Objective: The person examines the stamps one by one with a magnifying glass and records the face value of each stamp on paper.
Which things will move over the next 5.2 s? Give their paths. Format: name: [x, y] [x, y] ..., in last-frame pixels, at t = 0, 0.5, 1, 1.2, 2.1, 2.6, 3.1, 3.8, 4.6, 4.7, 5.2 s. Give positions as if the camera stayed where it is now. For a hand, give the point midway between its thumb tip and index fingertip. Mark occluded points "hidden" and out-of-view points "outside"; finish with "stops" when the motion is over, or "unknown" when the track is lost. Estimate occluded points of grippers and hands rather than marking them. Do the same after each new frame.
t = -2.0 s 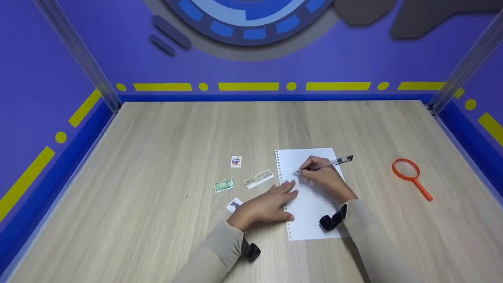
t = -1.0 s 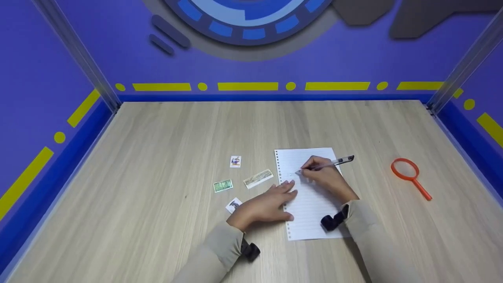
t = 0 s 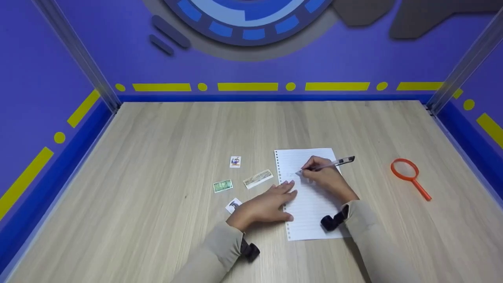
clear pen with black cap: [328, 165] [328, 165] [327, 166] [328, 166] [328, 166] [329, 166] [331, 167] [333, 164] [337, 165] [339, 165] [348, 167]
right hand: [305, 174] [305, 175] [305, 176] [306, 176] [307, 178] [308, 178] [308, 178] [310, 171] [315, 170] [317, 170] [326, 170]

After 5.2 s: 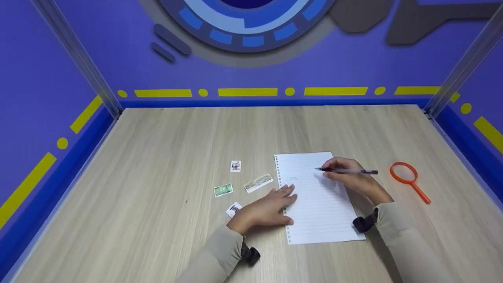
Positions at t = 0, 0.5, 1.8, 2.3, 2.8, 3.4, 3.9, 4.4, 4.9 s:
clear pen with black cap: [347, 171] [364, 171] [385, 180] [384, 188] [367, 195] stops
right hand: [325, 174] [343, 174] [363, 181] stops

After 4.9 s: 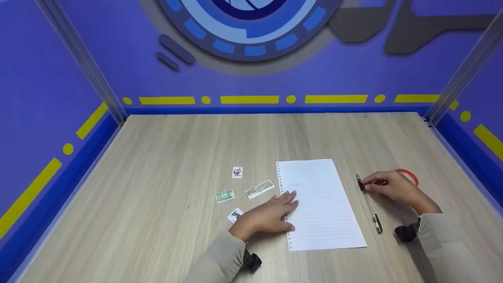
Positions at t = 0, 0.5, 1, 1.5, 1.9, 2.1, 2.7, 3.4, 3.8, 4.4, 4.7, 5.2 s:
left hand: [298, 217] [299, 216] [299, 217] [301, 214] [301, 213] [300, 213] [283, 202] [257, 193] stops
right hand: [366, 188] [367, 187] [369, 184] [371, 182] [374, 180] [376, 180] [383, 179] [394, 178] [397, 180] [405, 182] [408, 184] [411, 185]

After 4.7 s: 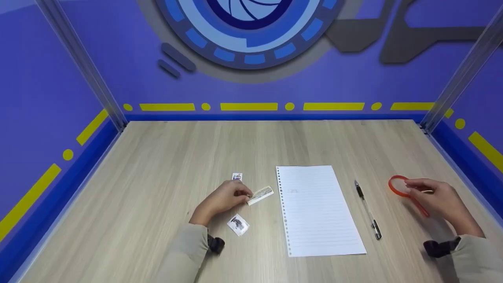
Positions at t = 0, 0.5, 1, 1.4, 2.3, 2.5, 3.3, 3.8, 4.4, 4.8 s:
orange magnifying glass: [409, 195] [409, 195] [409, 195] [409, 195] [409, 196] [409, 196] [407, 195] [400, 185] [379, 175] [361, 172]
right hand: [406, 190] [408, 191] [410, 191] [411, 195] [414, 200] [413, 202] [411, 201] [402, 193] [382, 182] [363, 178]

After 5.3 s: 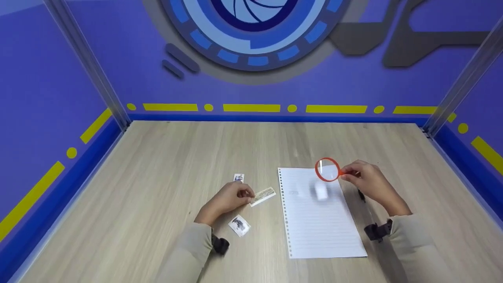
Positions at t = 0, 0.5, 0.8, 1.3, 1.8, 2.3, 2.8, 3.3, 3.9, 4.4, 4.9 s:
orange magnifying glass: [340, 172] [321, 175] [309, 177] [287, 188] [277, 197] [274, 203] [272, 206] [272, 207] [273, 205] [277, 200] [290, 187]
right hand: [344, 179] [324, 182] [313, 184] [292, 192] [283, 201] [280, 206] [277, 209] [277, 210] [278, 208] [283, 202] [296, 191]

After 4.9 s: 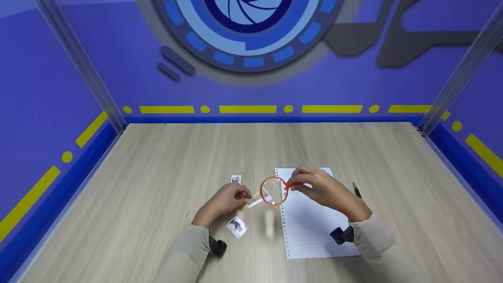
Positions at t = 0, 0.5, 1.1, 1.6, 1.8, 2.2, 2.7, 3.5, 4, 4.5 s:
orange magnifying glass: [287, 187] [306, 174] [332, 170] [355, 170] [363, 171] [382, 173] [397, 180] [405, 191] stops
right hand: [293, 191] [311, 182] [337, 177] [360, 177] [367, 177] [384, 179] [399, 187] [406, 198] [406, 200] [409, 196]

